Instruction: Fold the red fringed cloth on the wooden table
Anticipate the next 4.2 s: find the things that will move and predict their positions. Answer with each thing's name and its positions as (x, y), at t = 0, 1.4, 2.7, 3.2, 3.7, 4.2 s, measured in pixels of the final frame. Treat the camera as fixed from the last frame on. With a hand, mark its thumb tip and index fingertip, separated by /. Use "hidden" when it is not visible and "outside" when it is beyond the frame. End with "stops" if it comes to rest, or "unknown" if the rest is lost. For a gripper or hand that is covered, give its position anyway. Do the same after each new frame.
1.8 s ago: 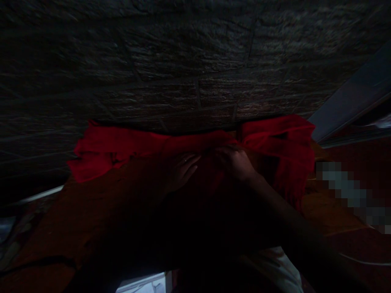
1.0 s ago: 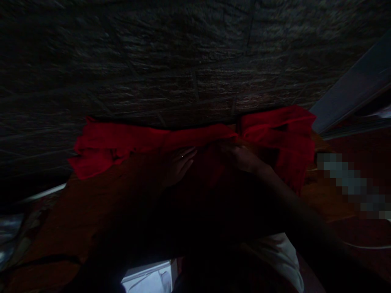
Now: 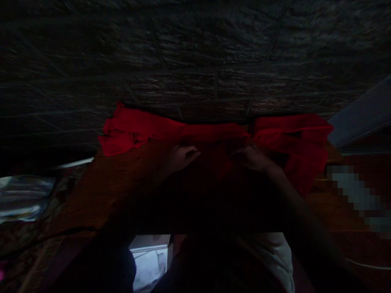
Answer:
red fringed cloth: (217, 150) (217, 155) (226, 145) stops
left hand: (199, 153)/(199, 155) (198, 198)/(203, 197) (220, 202)/(217, 189) (317, 189)/(307, 183) (298, 182)/(295, 184) (306, 181)/(303, 181)
right hand: (234, 158)/(228, 159) (233, 158)/(228, 159) (241, 155)/(234, 152) (317, 189)/(306, 183) (309, 183)/(307, 176) (312, 184)/(308, 175)

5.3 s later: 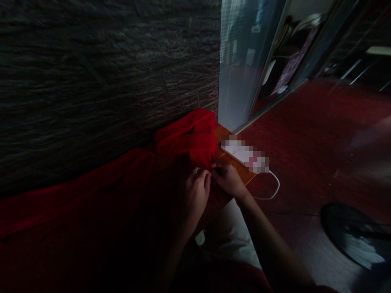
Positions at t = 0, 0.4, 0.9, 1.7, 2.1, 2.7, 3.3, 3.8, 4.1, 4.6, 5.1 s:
left hand: (208, 174)/(209, 176) (196, 169)/(197, 169) (189, 165)/(187, 167) (192, 171)/(193, 175) (186, 169)/(186, 173) (197, 169)/(199, 170) (206, 173)/(208, 173) (201, 170)/(203, 172) (207, 162)/(210, 159) (206, 163)/(207, 161) (207, 164)/(206, 168)
right hand: (212, 171)/(206, 170) (206, 166)/(208, 174) (199, 173)/(203, 173) (205, 159)/(207, 163) (207, 157)/(205, 161) (208, 161)/(206, 163) (208, 170)/(205, 168) (206, 166)/(205, 171) (210, 165)/(207, 167) (214, 154)/(210, 149) (209, 155)/(207, 148)

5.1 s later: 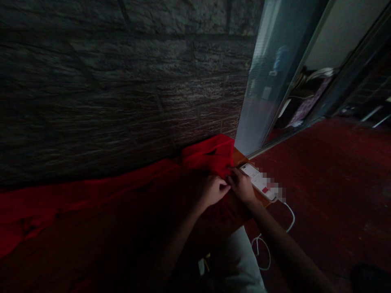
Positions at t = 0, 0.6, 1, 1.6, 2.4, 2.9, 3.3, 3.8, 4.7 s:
red fringed cloth: (153, 187) (153, 187) (153, 187) (153, 187) (153, 187) (145, 193) (147, 193) (144, 197) (149, 193)
left hand: (226, 183)/(225, 186) (183, 163)/(185, 156) (183, 162)/(185, 158) (184, 162)/(190, 158) (186, 167)/(191, 165) (114, 201)/(120, 194) (112, 200)/(120, 197) (126, 197)/(137, 187) (123, 196)/(129, 188)
right hand: (228, 175)/(226, 168) (229, 176)/(223, 171) (229, 172)/(224, 167) (225, 144)/(218, 137) unknown

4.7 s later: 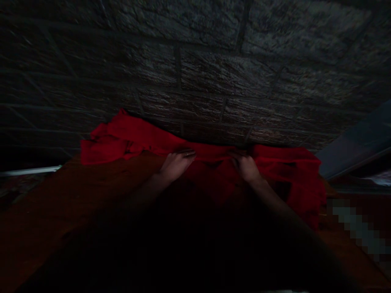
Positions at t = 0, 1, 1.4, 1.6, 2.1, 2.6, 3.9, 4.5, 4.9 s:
red fringed cloth: (212, 169) (211, 170) (211, 170) (211, 170) (202, 167) (201, 164) (209, 166) (209, 166) (214, 167)
left hand: (193, 160)/(198, 156) (191, 150)/(192, 145) (191, 148)/(190, 143) (191, 148)/(190, 144) (191, 147)/(190, 145) (184, 153)/(187, 139) (187, 154)/(187, 147) (189, 150)/(185, 143) (202, 159)/(200, 145)
right hand: (232, 159)/(226, 152) (234, 155)/(230, 150) (234, 154)/(231, 150) (233, 156)/(230, 151) (208, 154)/(205, 140) (210, 148)/(204, 140) (229, 155)/(231, 157) (234, 156)/(235, 147) (240, 163)/(238, 151)

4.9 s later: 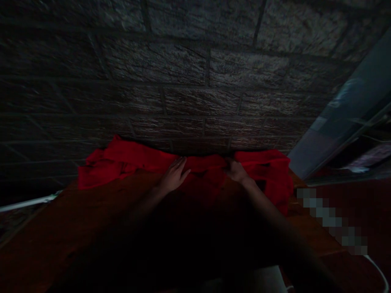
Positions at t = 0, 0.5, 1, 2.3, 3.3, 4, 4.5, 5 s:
red fringed cloth: (204, 176) (206, 174) (208, 176) (201, 185) (201, 178) (200, 177) (204, 173) (218, 164)
left hand: (191, 170)/(189, 158) (190, 171)/(190, 162) (195, 174)/(198, 164) (198, 182)/(201, 170) (172, 162)/(171, 162) (189, 177)/(188, 184) (203, 186)/(199, 178) (212, 179)/(206, 172)
right hand: (225, 169)/(223, 159) (229, 164)/(227, 162) (230, 164)/(229, 164) (196, 249)/(185, 242) (225, 166)/(226, 171) (220, 159)/(219, 164) unknown

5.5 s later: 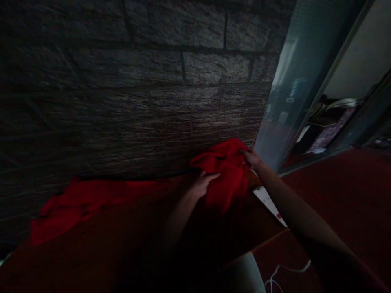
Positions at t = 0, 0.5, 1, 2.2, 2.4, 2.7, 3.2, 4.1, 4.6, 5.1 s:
red fringed cloth: (223, 164) (228, 170) (225, 167) (228, 173) stops
left hand: (221, 174)/(215, 169) (205, 166)/(207, 171) (205, 165)/(202, 164) (203, 165)/(203, 166) (203, 165)/(203, 166) (203, 169)/(202, 169) (206, 171)/(203, 160) (205, 165)/(200, 166) stops
right hand: (237, 150)/(235, 150) (242, 156)/(240, 158) (237, 153)/(238, 154) (234, 200)/(235, 209) unknown

